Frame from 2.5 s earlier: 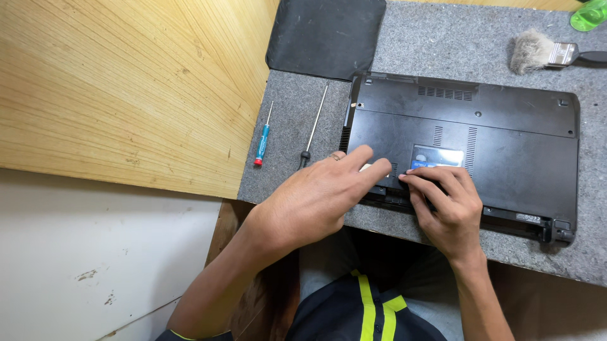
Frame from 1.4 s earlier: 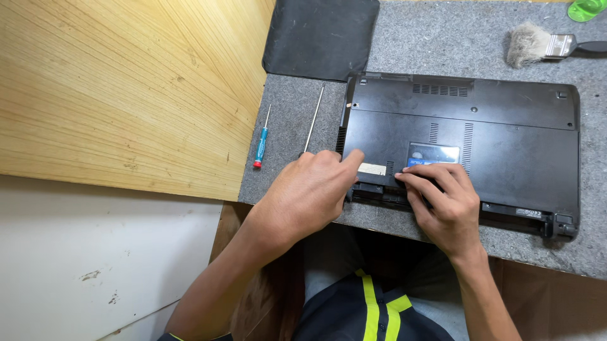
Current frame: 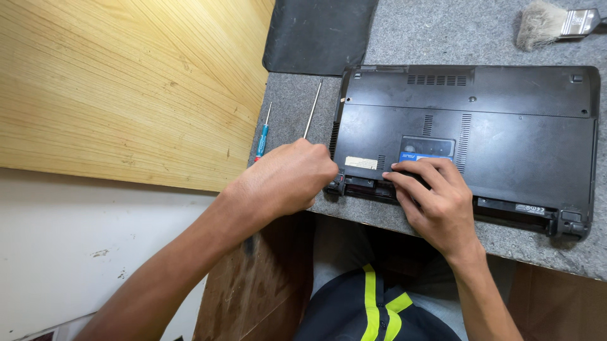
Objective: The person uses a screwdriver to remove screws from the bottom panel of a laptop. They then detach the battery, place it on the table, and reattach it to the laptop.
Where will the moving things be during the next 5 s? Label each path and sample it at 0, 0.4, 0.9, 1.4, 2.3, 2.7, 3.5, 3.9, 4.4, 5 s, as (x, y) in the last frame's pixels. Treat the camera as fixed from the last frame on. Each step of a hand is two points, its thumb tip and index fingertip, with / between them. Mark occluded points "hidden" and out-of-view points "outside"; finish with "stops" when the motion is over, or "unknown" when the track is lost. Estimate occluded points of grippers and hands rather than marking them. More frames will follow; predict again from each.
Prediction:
teal precision screwdriver with red cap and magnet on its shaft: hidden hidden (316, 144) (382, 203) (383, 236) (400, 247) (393, 253) (381, 234) (373, 234) (367, 230)
left hand: (304, 178)/(312, 180) (318, 176)/(324, 185) (312, 152)/(315, 144) (375, 211)/(379, 194) (374, 240)/(379, 229) (376, 238)/(389, 234) (379, 253)/(386, 242) (368, 239)/(375, 226) (360, 238)/(366, 226) (350, 234)/(358, 223)
right hand: (399, 177)/(388, 177) (400, 178)/(389, 178) (398, 176)/(386, 175) (406, 219)/(407, 199) (405, 242)/(408, 242) (439, 248)/(441, 248) (432, 266)/(438, 262) (451, 249)/(451, 248) (426, 244)/(431, 245) (416, 239)/(419, 238)

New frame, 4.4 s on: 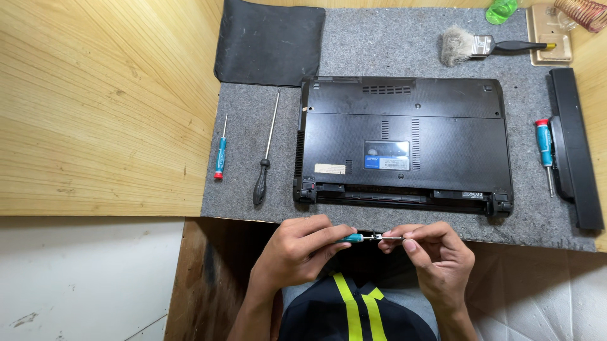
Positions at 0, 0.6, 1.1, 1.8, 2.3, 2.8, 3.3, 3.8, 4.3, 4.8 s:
teal precision screwdriver with red cap and magnet on its shaft: (358, 238) (351, 235) (323, 224) hidden hidden hidden hidden hidden hidden hidden
left hand: (347, 243)/(352, 230) (338, 241)/(345, 229) (309, 231)/(319, 216) (273, 181)/(267, 183) (284, 176)/(286, 178) (284, 185)/(293, 185) (307, 185)/(300, 164) (307, 181)/(308, 164) (280, 185)/(314, 181) (296, 180)/(307, 159)
right hand: (405, 240)/(409, 240) (395, 237)/(397, 235) (365, 225)/(362, 216) (334, 160)/(329, 156) (342, 160)/(337, 159) stops

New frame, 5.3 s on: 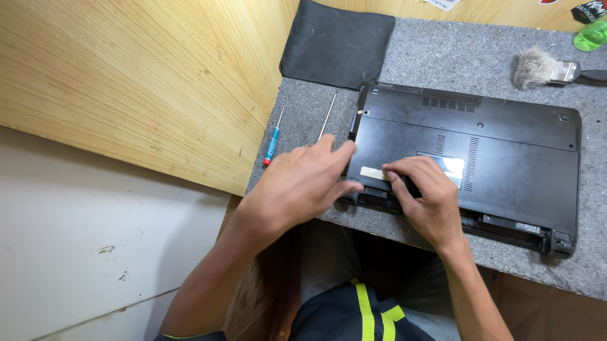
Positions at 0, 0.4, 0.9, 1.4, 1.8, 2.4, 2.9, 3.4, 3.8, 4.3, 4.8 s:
left hand: (351, 179)/(347, 157) (343, 175)/(350, 166) (340, 178)/(350, 175) (335, 175)/(335, 171) (327, 178)/(350, 185) (337, 179)/(347, 171) (343, 187)/(358, 167) (357, 166)/(330, 162) (340, 171)/(329, 168) (339, 175)/(347, 166) (341, 175)/(347, 165)

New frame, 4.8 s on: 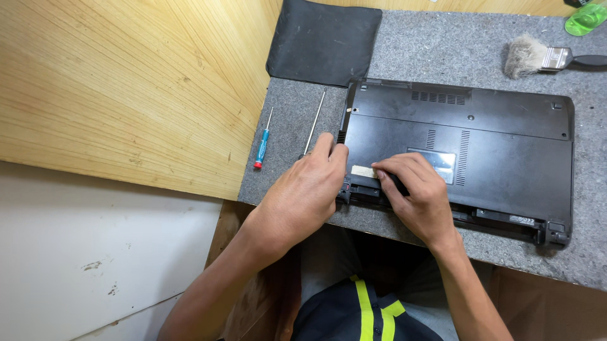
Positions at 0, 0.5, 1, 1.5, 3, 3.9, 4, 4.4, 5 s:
teal precision screwdriver with red cap and magnet on its shaft: (328, 167) (329, 173) (330, 179) hidden hidden (442, 246) (452, 251) (458, 264) (449, 261)
left hand: (330, 176)/(335, 166) (323, 182)/(337, 172) (343, 184)/(327, 157) (335, 183)/(344, 172) (324, 186)/(317, 195) (437, 245)/(439, 240) (445, 249)/(448, 245) (447, 259)/(450, 257) (437, 252)/(439, 255)
right hand: (381, 169)/(375, 168) (382, 168)/(375, 169) (382, 169)/(376, 170) (380, 169)/(374, 168) (380, 173)/(375, 171) (473, 262)/(461, 242) (475, 264)/(472, 250) (484, 278)/(488, 269) (512, 287)/(513, 287)

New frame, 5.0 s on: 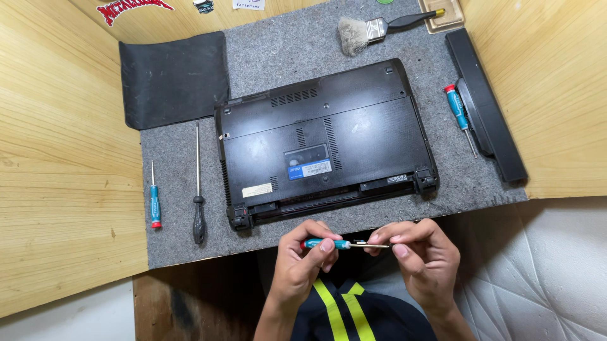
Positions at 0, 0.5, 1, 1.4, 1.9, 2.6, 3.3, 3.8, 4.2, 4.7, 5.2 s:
teal precision screwdriver with red cap and magnet on its shaft: (343, 244) (341, 241) (348, 236) (354, 227) (249, 215) (234, 195) (388, 158) hidden hidden hidden hidden
left hand: (331, 241)/(337, 241) (330, 239)/(335, 239) (338, 232)/(340, 234) (346, 227)/(347, 227) (244, 224)/(244, 215) (222, 209)/(226, 205) (398, 159)/(392, 160) (431, 152)/(434, 152) (436, 151)/(438, 147) (445, 162)/(462, 132) (445, 162)/(478, 131)
right hand: (396, 246)/(397, 245) (394, 241)/(395, 240) (397, 236)/(394, 234) (398, 221)/(396, 219) (404, 207)/(426, 150) (411, 188)/(435, 123) (426, 178)/(433, 141) (427, 178)/(432, 143) stops

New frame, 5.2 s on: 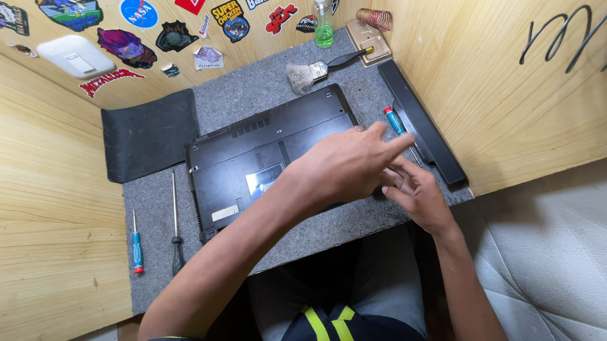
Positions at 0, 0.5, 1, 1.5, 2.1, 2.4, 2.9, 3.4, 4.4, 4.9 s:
left hand: (380, 176)/(401, 145) (372, 176)/(401, 147) (368, 177)/(402, 144) (404, 157)/(388, 147) (368, 180)/(405, 153) (362, 178)/(405, 157) (361, 164)/(372, 149) (365, 177)/(392, 161) (383, 177)/(385, 142) (357, 172)/(371, 163)

